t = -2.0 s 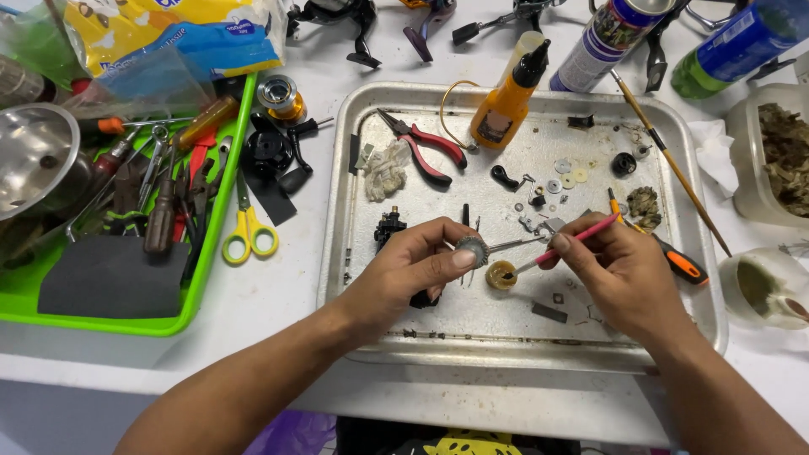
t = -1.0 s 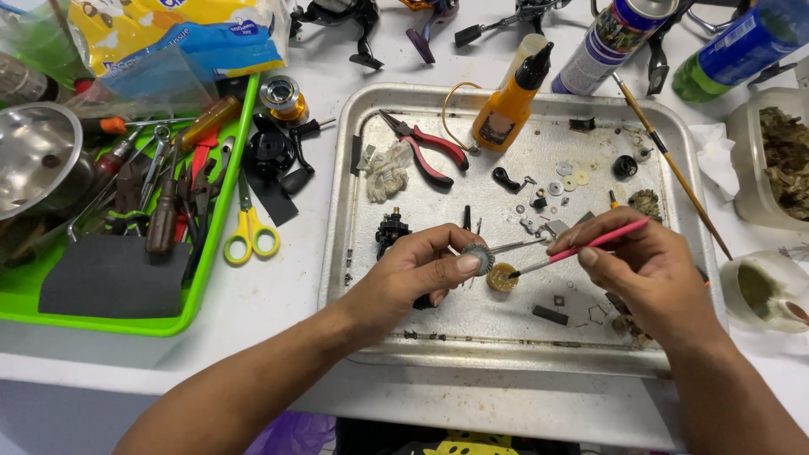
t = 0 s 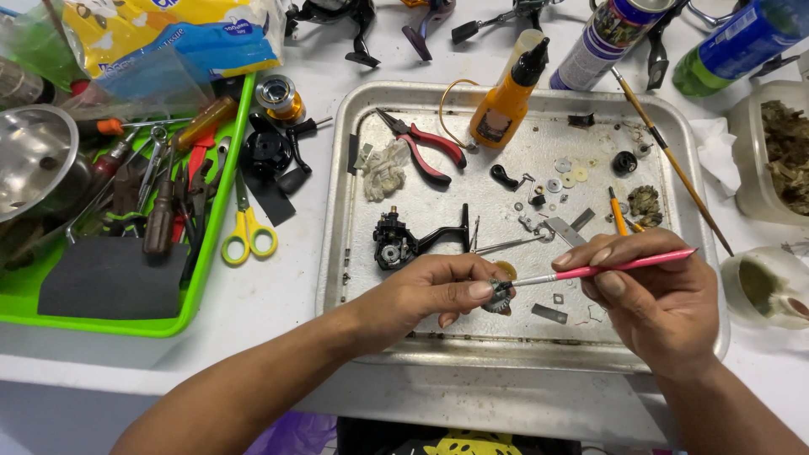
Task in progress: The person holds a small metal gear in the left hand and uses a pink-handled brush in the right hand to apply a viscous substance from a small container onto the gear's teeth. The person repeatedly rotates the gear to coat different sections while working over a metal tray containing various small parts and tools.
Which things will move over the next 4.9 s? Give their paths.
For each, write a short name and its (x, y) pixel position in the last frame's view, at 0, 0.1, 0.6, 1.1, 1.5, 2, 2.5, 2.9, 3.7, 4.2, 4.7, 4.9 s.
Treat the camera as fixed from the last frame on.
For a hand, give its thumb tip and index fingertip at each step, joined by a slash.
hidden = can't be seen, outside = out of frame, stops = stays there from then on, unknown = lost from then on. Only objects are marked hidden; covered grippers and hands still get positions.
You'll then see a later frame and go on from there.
small metal gear: (498, 296) (498, 297) (494, 294) (494, 276) (493, 275) (491, 274) (492, 278) (490, 283) (471, 308) stops
pink-handled brush: (594, 269) (601, 268) (594, 285) (589, 325) (577, 342) (572, 343) (596, 316) (639, 303) (550, 333) (572, 311) (559, 343) (570, 302)
left hand: (489, 290)/(505, 300) (487, 289)/(505, 302) (488, 287)/(511, 293) (483, 271)/(498, 277) (483, 269)/(494, 282) (484, 268)/(507, 277) (484, 274)/(501, 275) (493, 298)/(495, 288) (474, 317)/(453, 285) (478, 316)/(453, 281) (473, 317)/(450, 287) (481, 315)/(455, 280)
right hand: (604, 279)/(603, 262) (611, 276)/(609, 261) (597, 298)/(597, 281) (578, 326)/(589, 321) (559, 339)/(568, 335) (560, 339)/(564, 332) (591, 321)/(598, 315) (645, 313)/(648, 296) (533, 336)/(532, 325) (564, 317)/(559, 303) (547, 348)/(544, 337) (568, 308)/(569, 295)

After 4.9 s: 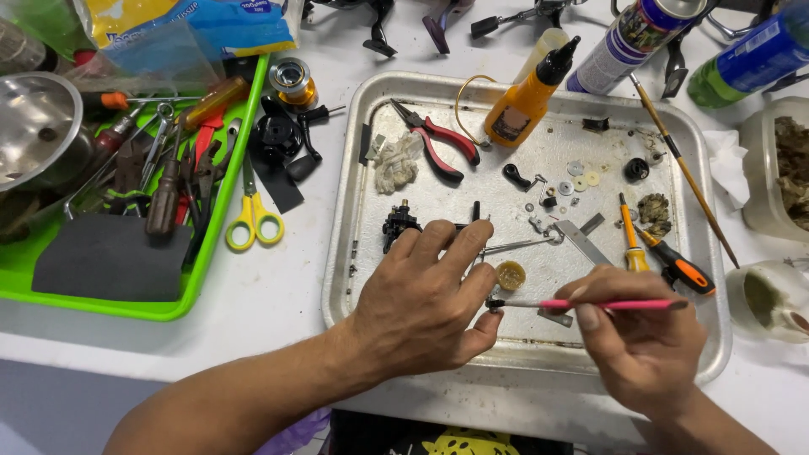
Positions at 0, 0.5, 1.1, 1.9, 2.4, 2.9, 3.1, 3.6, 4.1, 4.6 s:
small metal gear: (490, 305) (493, 306) (496, 286) (502, 253) (504, 257) (507, 264) (510, 267) (512, 280) (518, 289) (518, 288)
pink-handled brush: (587, 305) (584, 285) (639, 273) (548, 336) (552, 342) (581, 341) (608, 341) (633, 327) (641, 331) (636, 350)
left hand: (494, 313)/(471, 277) (494, 313)/(469, 281) (510, 312)/(491, 271) (489, 258)/(505, 257) (490, 259)/(504, 264) (495, 268)/(516, 266) (496, 273)/(516, 268) (502, 278)/(519, 286) (511, 296)/(525, 296) (510, 298)/(525, 293)
right hand: (584, 310)/(585, 297) (584, 282)/(584, 279) (647, 272)/(645, 266) (536, 339)/(531, 324) (545, 344)/(543, 327) (568, 336)/(568, 316) (600, 332)/(594, 311) (630, 319)/(614, 310) (641, 331)/(631, 309) (626, 340)/(609, 320)

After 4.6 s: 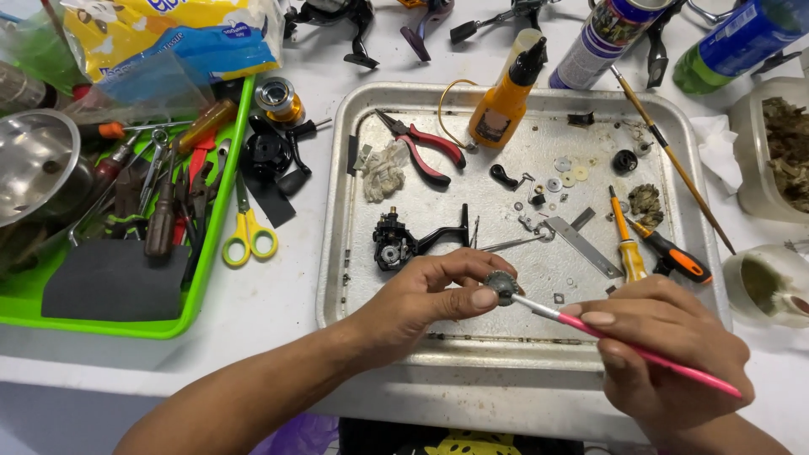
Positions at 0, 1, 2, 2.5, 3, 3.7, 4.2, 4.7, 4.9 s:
small metal gear: (501, 288) (489, 289) (478, 245) (484, 270) (496, 296) (503, 302) (460, 252) (425, 221) (443, 234)
pink-handled brush: (619, 344) (600, 321) (545, 342) (678, 283) (674, 279) (626, 294) (607, 255) (577, 264) (574, 269)
left hand: (492, 299)/(509, 292) (492, 303)/(475, 268) (469, 259)/(490, 234) (486, 300)/(498, 256) (503, 310)/(504, 277) (506, 313)/(509, 284) (474, 276)/(466, 232) (441, 240)/(428, 199) (450, 251)/(447, 217)
right hand: (608, 334)/(593, 315) (591, 311)/(585, 303) (535, 337)/(527, 325) (668, 301)/(648, 274) (696, 291)/(661, 275) (645, 290)/(604, 290) (626, 258)/(587, 246) (581, 270)/(550, 256) (558, 282)/(554, 267)

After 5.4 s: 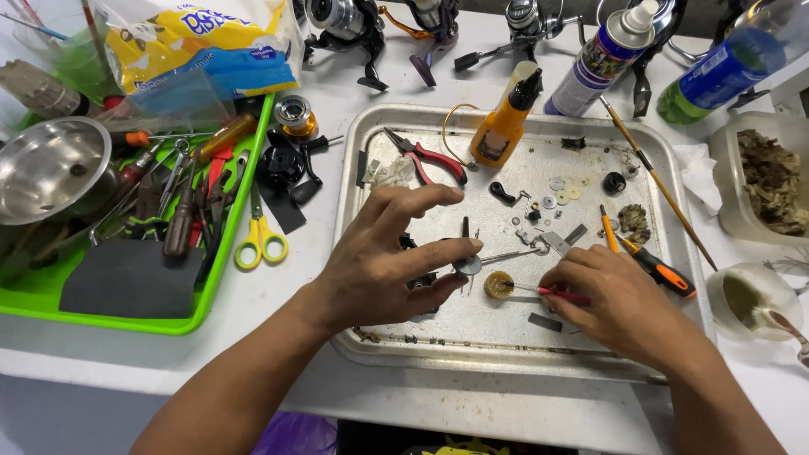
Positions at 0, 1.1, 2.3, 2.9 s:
small metal gear: (466, 264) (481, 285) (530, 261) (543, 226)
left hand: (466, 272)/(474, 246) (477, 288)/(486, 267) (441, 231)/(445, 157) (399, 164)/(385, 159)
right hand: (543, 303)/(546, 294) (530, 297)/(537, 276) (533, 284)/(531, 257) (550, 248)/(549, 223)

